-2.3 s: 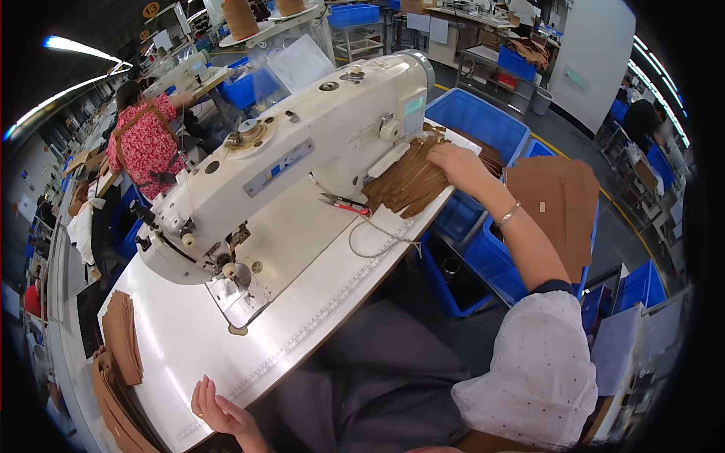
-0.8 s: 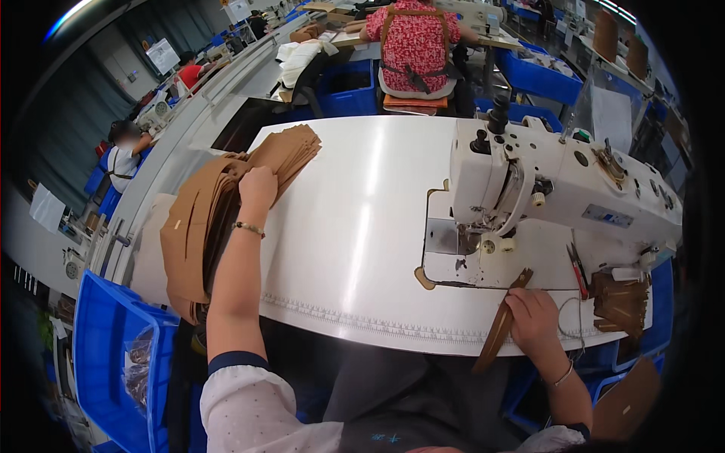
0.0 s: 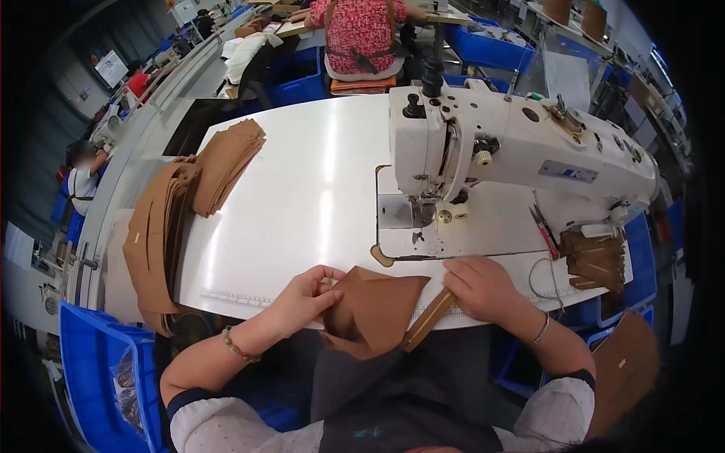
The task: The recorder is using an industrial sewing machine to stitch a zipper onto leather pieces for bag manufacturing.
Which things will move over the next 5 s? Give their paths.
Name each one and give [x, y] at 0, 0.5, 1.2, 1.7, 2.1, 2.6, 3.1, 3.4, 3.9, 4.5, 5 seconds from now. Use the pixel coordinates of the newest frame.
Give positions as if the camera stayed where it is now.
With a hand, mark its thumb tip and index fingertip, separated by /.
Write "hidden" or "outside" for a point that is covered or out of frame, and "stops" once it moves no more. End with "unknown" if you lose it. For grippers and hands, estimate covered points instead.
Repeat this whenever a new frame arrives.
brown zipper with gold teeth: [432, 313] [416, 298] [424, 307] [420, 310] [419, 308] [424, 307] [438, 293] [445, 284] [444, 278] [445, 283] [452, 276]
small brown rectangular fabric piece: [374, 309] [360, 287] [397, 296] [397, 296] [396, 295] [397, 296] [407, 290] [416, 291] [424, 290] [427, 292] [434, 281]
left hand: [340, 286]/[345, 280] [345, 276]/[343, 268] [336, 195]/[345, 189] [321, 204]/[331, 194] [317, 207]/[329, 194] [353, 221]/[355, 204] [370, 263]/[372, 252] [388, 265]/[407, 234] [395, 274]/[403, 235] [405, 275]/[408, 234] [416, 262]/[412, 224]
right hand: [456, 285]/[451, 273] [429, 276]/[410, 259] [421, 275]/[420, 274] [415, 276]/[418, 275] [415, 276]/[419, 275] [422, 277]/[424, 276] [430, 257]/[418, 246] [434, 254]/[423, 241] [437, 252]/[423, 238] [439, 253]/[424, 238] [442, 238]/[429, 227]

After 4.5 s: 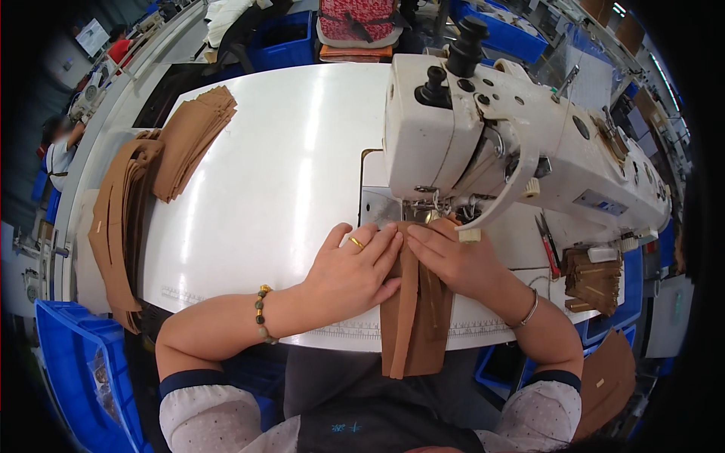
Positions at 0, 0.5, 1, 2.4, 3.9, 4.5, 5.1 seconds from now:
brown zipper with gold teeth: [433, 294] [442, 289] [440, 296] [419, 288] [412, 291] [411, 289] [416, 284]
small brown rectangular fabric piece: [412, 304] [421, 292] [425, 290] [438, 316] [438, 313] [437, 313] [439, 306]
left hand: [389, 281]/[395, 235] [402, 268]/[401, 223] [384, 319]/[396, 292] [397, 296]/[400, 239] [392, 303]/[399, 241] [391, 301]/[397, 236] [394, 294]/[404, 231]
right hand: [430, 259]/[414, 241] [434, 242]/[421, 229] [433, 260]/[410, 245] [422, 275]/[411, 260] [426, 280]/[412, 256] [424, 281]/[409, 250] [432, 274]/[416, 242]

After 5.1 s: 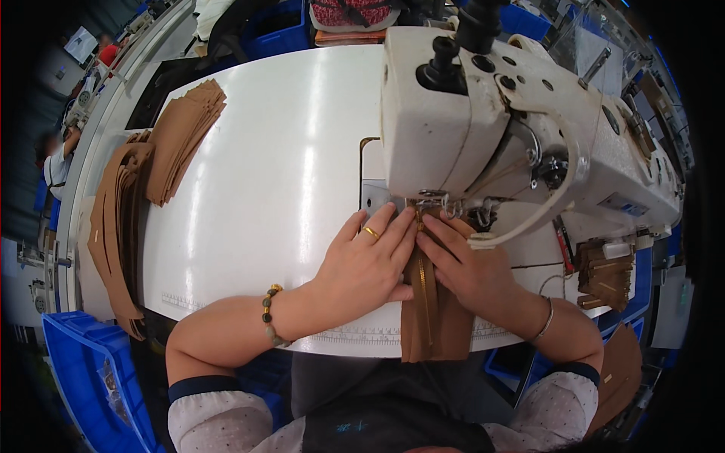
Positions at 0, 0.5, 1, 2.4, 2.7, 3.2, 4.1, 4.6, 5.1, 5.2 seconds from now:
small brown rectangular fabric piece: [447, 306] [449, 306] [443, 305] [444, 303] [444, 304] [447, 272] [443, 273] [439, 315] [440, 307] [441, 306]
left hand: [400, 293]/[409, 226] [403, 292]/[420, 250] [396, 290]/[413, 260] [399, 290]/[414, 263] [398, 290]/[414, 265] [397, 323]/[417, 295] [396, 345]/[407, 326] [402, 357]/[407, 340] [136, 240]/[117, 229] [123, 248]/[109, 240]
right hand: [440, 271]/[423, 238] [442, 270]/[426, 235] [439, 271]/[426, 240] [445, 259]/[421, 227] [445, 258]/[420, 227] [421, 351]/[420, 334] [415, 372]/[421, 357] [409, 298]/[413, 241] [414, 297]/[418, 237] [414, 295]/[419, 237]

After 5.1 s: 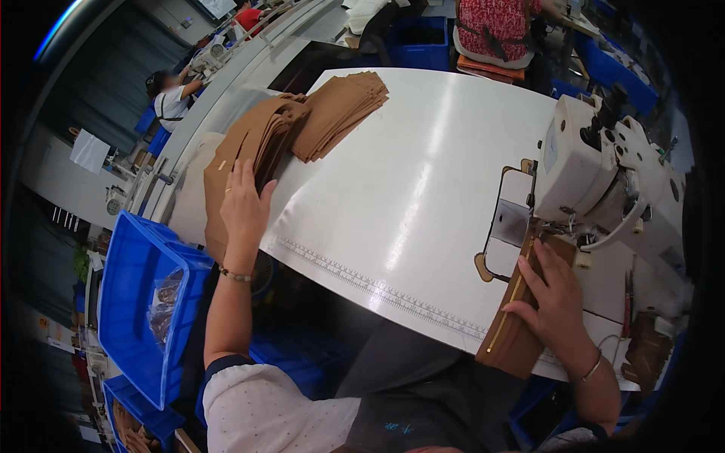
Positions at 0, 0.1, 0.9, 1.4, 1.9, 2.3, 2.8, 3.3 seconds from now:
brown zipper with gold teeth: [511, 297] [512, 295] [507, 296] [496, 317] [485, 338] [490, 330] [495, 321] [512, 293]
small brown rectangular fabric piece: [521, 328] [522, 327] [520, 328] [520, 356] [525, 360] [525, 363] [525, 362] [533, 357]
large brown panel with slot: [232, 170] [231, 168] [424, 275] [456, 321] [459, 328] [463, 326] [469, 312] [478, 290]
left hand: [271, 181]/[255, 164] [248, 184]/[235, 173] [434, 357]/[466, 303] [491, 300]/[527, 262] [491, 289]/[522, 256] [494, 283]/[523, 246] [503, 262]/[523, 230] [517, 228]/[524, 206]
right hand: [503, 313]/[524, 261] [504, 311]/[525, 261] [512, 299]/[521, 265] [524, 298]/[528, 267] [522, 300]/[523, 270] [521, 305]/[524, 270] [522, 303]/[524, 270] [506, 310]/[519, 262]

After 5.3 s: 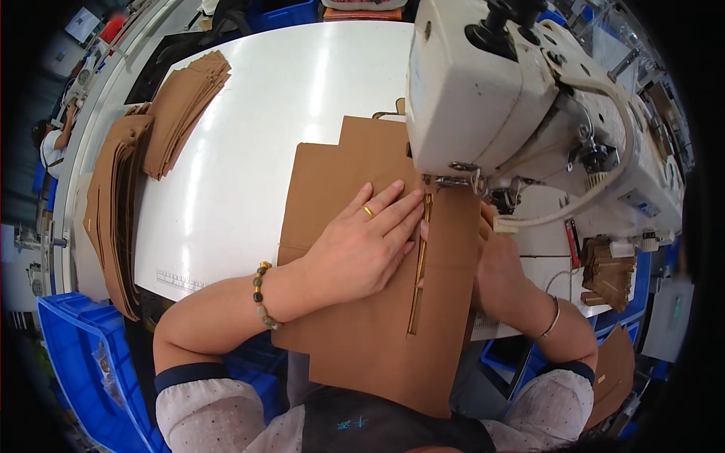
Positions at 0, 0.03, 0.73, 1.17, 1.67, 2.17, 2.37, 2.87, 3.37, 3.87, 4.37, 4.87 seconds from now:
brown zipper with gold teeth: [420, 264] [420, 264] [419, 264] [420, 264] [425, 260] stops
small brown rectangular fabric piece: [470, 323] [470, 323] [470, 311] [471, 317] [474, 314] [481, 283] [482, 281] [487, 285] [485, 286] [483, 288] [478, 312] [480, 314]
left hand: [403, 246]/[421, 203] [403, 246]/[422, 203] [403, 238]/[416, 209] [403, 241]/[415, 210] [415, 242]/[416, 212] [419, 242]/[418, 203] [416, 241]/[421, 203] [427, 257]/[420, 205] [421, 253]/[421, 198] [418, 257]/[419, 202] [413, 267]/[412, 203] [418, 273]/[415, 211]
right hand: [433, 273]/[427, 226] [434, 272]/[427, 225] [462, 263]/[454, 239] [431, 248]/[434, 208] [443, 254]/[451, 213] unknown

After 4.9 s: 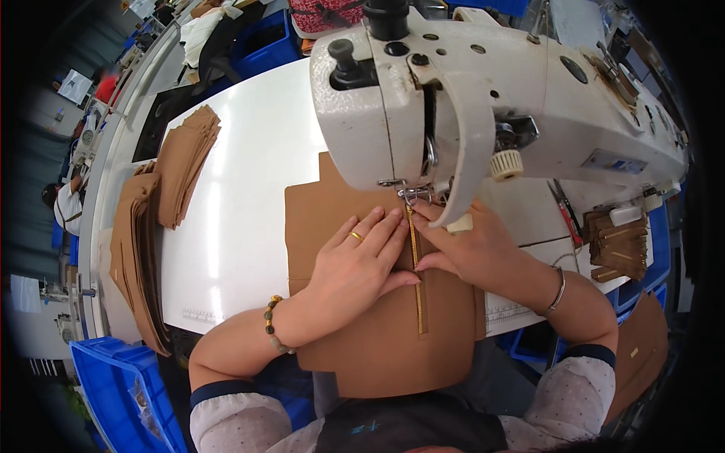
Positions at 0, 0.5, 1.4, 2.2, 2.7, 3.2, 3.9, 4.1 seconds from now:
brown zipper with gold teeth: [417, 267] [417, 256] [414, 250] [414, 255] stops
small brown rectangular fabric piece: [480, 311] [480, 300] [478, 298] [466, 285] [473, 259] stops
large brown panel with slot: [383, 279] [382, 270] [380, 264] [378, 246] [373, 248] [374, 246] [380, 262] [380, 262]
left hand: [413, 282]/[401, 224] [410, 264]/[401, 207] [409, 258]/[395, 206] [387, 298]/[393, 288] [387, 297]/[394, 292] [386, 295]/[392, 294] [395, 353]/[415, 317] [394, 354]/[416, 318]
right hand: [419, 269]/[428, 235] [422, 256]/[423, 214] [422, 239]/[426, 212] [449, 328]/[453, 324] [431, 324]/[428, 316] [436, 327]/[430, 317] [441, 349]/[428, 328] [440, 350]/[428, 328]

